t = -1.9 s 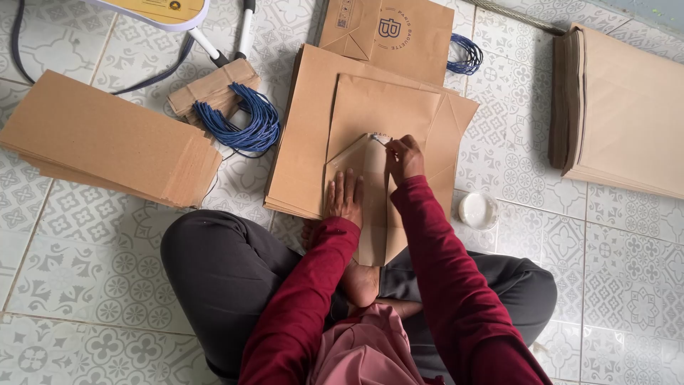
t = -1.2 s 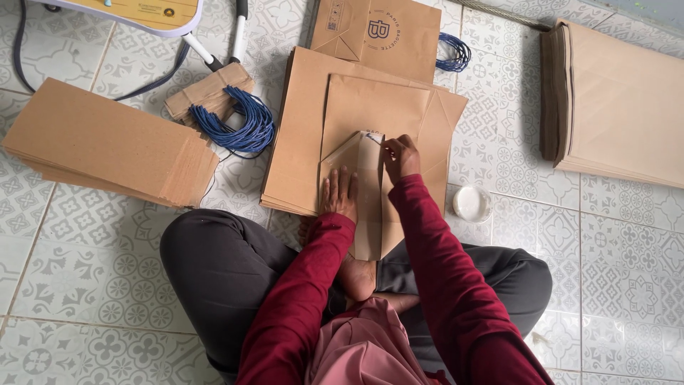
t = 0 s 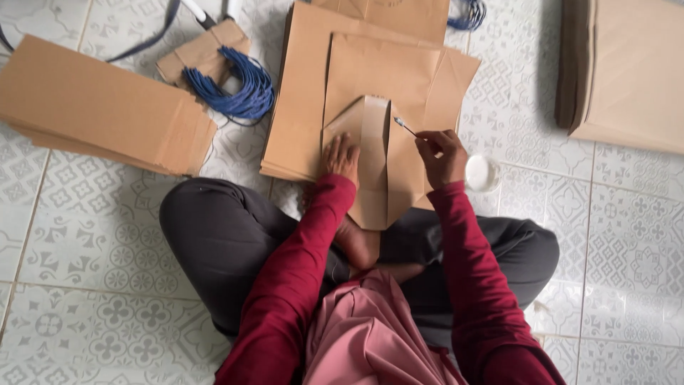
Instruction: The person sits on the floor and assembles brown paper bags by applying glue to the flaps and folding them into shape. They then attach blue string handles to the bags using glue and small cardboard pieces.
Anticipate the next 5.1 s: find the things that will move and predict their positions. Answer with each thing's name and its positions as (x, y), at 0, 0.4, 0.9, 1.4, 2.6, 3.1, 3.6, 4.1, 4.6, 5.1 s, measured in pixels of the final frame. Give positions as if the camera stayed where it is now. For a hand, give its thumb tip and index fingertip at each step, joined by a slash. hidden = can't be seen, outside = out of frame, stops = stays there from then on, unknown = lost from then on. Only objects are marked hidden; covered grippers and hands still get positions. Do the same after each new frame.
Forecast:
small thin glue brush: (410, 132) (414, 213) (416, 216) (427, 203) (414, 215) (405, 221) (422, 202) (426, 202) (410, 217) (411, 215)
right hand: (419, 142)/(419, 137) (423, 221)/(423, 215) (419, 221)/(418, 218) (434, 209)/(433, 206) (421, 217)/(421, 214) (409, 222)/(408, 221) (429, 206)/(429, 203) (434, 204)/(433, 202) (418, 217)/(417, 215) (416, 218)/(416, 215)

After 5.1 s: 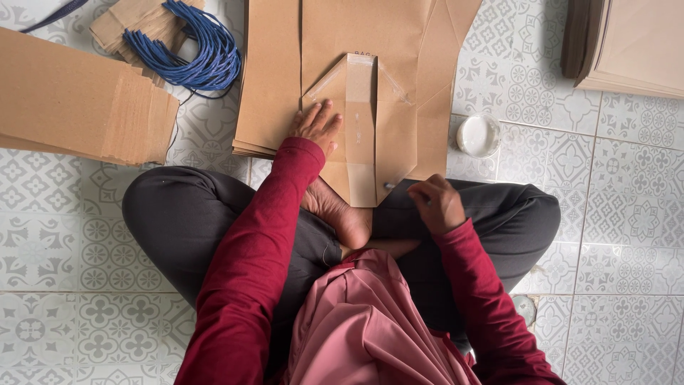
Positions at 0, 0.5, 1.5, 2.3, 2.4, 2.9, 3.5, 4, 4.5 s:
small thin glue brush: (404, 189) (401, 187) (373, 200) (382, 200) (381, 199) (382, 202) (369, 204) (369, 206) (388, 203)
right hand: (410, 193)/(410, 189) (408, 194)/(409, 190) (379, 207)/(380, 203) (393, 206)/(392, 205) (392, 206)/(391, 205) (391, 209)/(391, 206) (372, 211)/(373, 209) (373, 214)/(373, 214) (391, 210)/(391, 209)

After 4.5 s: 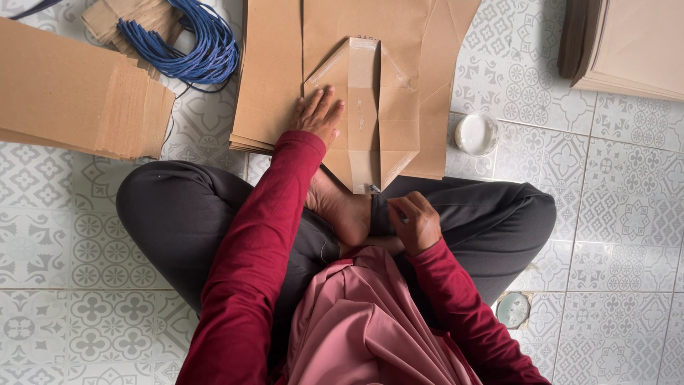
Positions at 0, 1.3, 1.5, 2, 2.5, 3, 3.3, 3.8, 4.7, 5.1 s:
small thin glue brush: (386, 198) (435, 159) (492, 142) (483, 145) (474, 149) (458, 137) (361, 160) (358, 172) (360, 170) (338, 160)
right hand: (390, 205)/(390, 204) (443, 169)/(444, 172) (500, 150)/(500, 148) (490, 151)/(490, 149) (478, 155)/(479, 153) (467, 145)/(465, 142) (372, 159)/(370, 157) (365, 167)/(365, 171) (373, 170)/(369, 169) (349, 161)/(348, 161)

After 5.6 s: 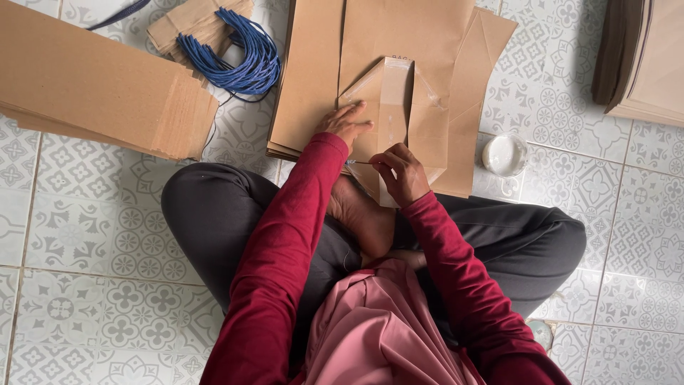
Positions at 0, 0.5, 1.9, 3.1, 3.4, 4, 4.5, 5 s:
small thin glue brush: (364, 163) (380, 173) (376, 173) (383, 191) (372, 173) (368, 162) (387, 188) (392, 192)
right hand: (373, 163)/(372, 162) (392, 172)/(389, 171) (384, 172)/(382, 172) (392, 188)/(390, 191) (380, 171)/(379, 174) (378, 162)/(376, 163) (395, 186)/(393, 187) (401, 191)/(397, 192)

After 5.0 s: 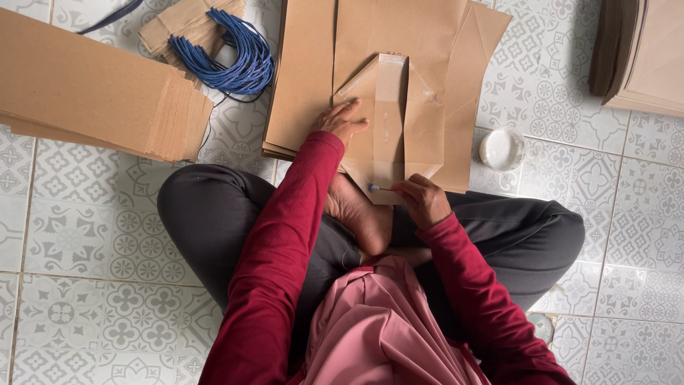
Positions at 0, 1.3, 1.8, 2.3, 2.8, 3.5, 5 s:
small thin glue brush: (388, 189) (506, 164) (513, 165) stops
left hand: (341, 130)/(358, 122) (342, 125)/(350, 118) (343, 105)/(337, 88) (335, 109)/(341, 90) (336, 110)/(344, 97) (332, 113)/(352, 108) (349, 134)/(355, 126)
right hand: (396, 188)/(393, 189) (518, 165)/(527, 160) (422, 110)/(426, 86) (424, 120)/(425, 88) (428, 120)/(430, 98) (433, 120)/(418, 115) (412, 152)/(406, 137)

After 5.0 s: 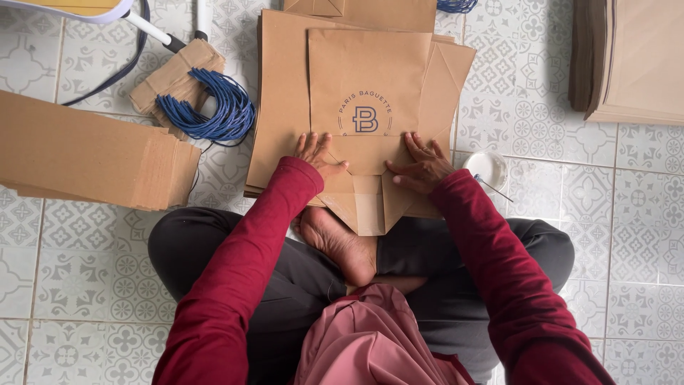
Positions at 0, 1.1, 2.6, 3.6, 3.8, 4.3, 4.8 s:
left hand: (333, 165)/(340, 157) (329, 176)/(353, 170) (317, 170)/(341, 170) (333, 175)/(348, 162) (338, 184)/(350, 174) stops
right hand: (392, 181)/(386, 165) (366, 168)/(370, 144) (370, 189)/(360, 172) (380, 183)/(370, 169) (388, 180)/(376, 169) (372, 173)/(369, 151) (382, 157)/(378, 137)

